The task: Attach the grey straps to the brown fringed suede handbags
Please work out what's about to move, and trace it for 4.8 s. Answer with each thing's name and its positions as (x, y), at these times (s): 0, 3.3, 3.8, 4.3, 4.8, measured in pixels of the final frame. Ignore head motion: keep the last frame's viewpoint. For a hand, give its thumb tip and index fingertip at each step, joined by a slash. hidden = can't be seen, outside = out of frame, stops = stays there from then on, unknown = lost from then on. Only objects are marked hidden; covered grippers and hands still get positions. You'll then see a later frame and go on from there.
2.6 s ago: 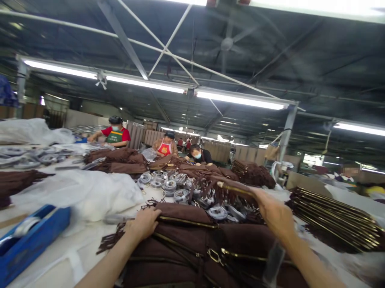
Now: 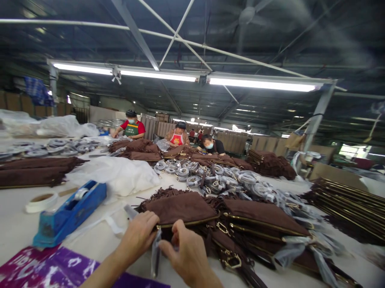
brown fringed suede handbag: (180, 209) (167, 211) (175, 211) (169, 213) (165, 209)
coiled grey strap: hidden hidden (194, 178) (185, 189) (191, 248)
left hand: (152, 230)/(155, 232) (143, 193)/(146, 194) (203, 185)/(202, 183) (189, 188)/(190, 184) (200, 229)/(202, 238)
right hand: (166, 238)/(173, 234) (223, 217)/(221, 226) unknown

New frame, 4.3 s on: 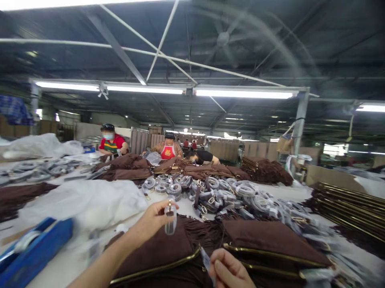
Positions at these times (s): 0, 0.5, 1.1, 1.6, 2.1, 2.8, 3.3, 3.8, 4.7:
brown fringed suede handbag: (155, 250) (145, 250) stops
coiled grey strap: (171, 218) outside outside outside outside outside outside outside outside
left hand: (175, 217)/(177, 211) outside outside outside outside outside outside outside outside
right hand: (214, 260)/(211, 265) outside outside outside outside outside outside outside outside

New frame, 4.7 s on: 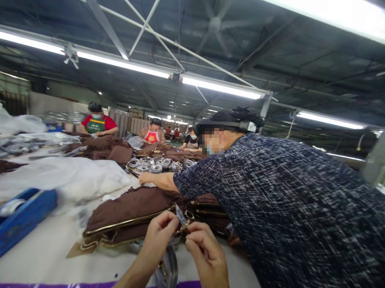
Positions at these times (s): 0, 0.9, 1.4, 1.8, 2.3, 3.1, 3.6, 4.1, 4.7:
brown fringed suede handbag: (131, 209) (140, 207) (145, 203) (142, 205) (139, 204) stops
coiled grey strap: (168, 266) (172, 277) hidden hidden hidden hidden hidden hidden hidden
left hand: (182, 219)/(176, 229) (122, 222)/(127, 219) (125, 190)/(123, 198) (124, 196)/(121, 203) (115, 199)/(113, 205) (115, 203)/(119, 205) (103, 201)/(104, 200) (100, 219)/(105, 221) (100, 222)/(105, 220)
right hand: (188, 241)/(186, 247) (184, 233)/(181, 232) (150, 219)/(147, 227) (149, 217)/(142, 219) (134, 214)/(128, 219) (122, 216)/(116, 223) (119, 216)/(114, 222) (120, 218)/(114, 225) (120, 219)/(114, 225)

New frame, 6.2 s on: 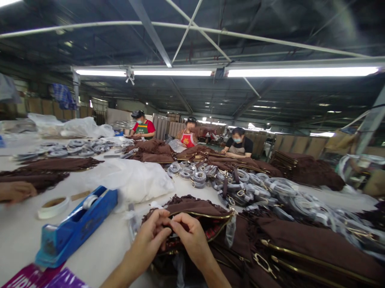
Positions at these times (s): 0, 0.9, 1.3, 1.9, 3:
brown fringed suede handbag: (196, 218) (188, 216) stops
coiled grey strap: (180, 270) (182, 281) (184, 286) (184, 287) outside
left hand: (170, 227)/(169, 217) (170, 229)/(167, 239) (170, 236)/(168, 247) (167, 241)/(167, 250) (168, 241)/(167, 249)
right hand: (172, 222)/(170, 230) (175, 232)/(182, 216) (174, 237)/(179, 216) (172, 241)/(177, 220) (170, 242)/(176, 230)

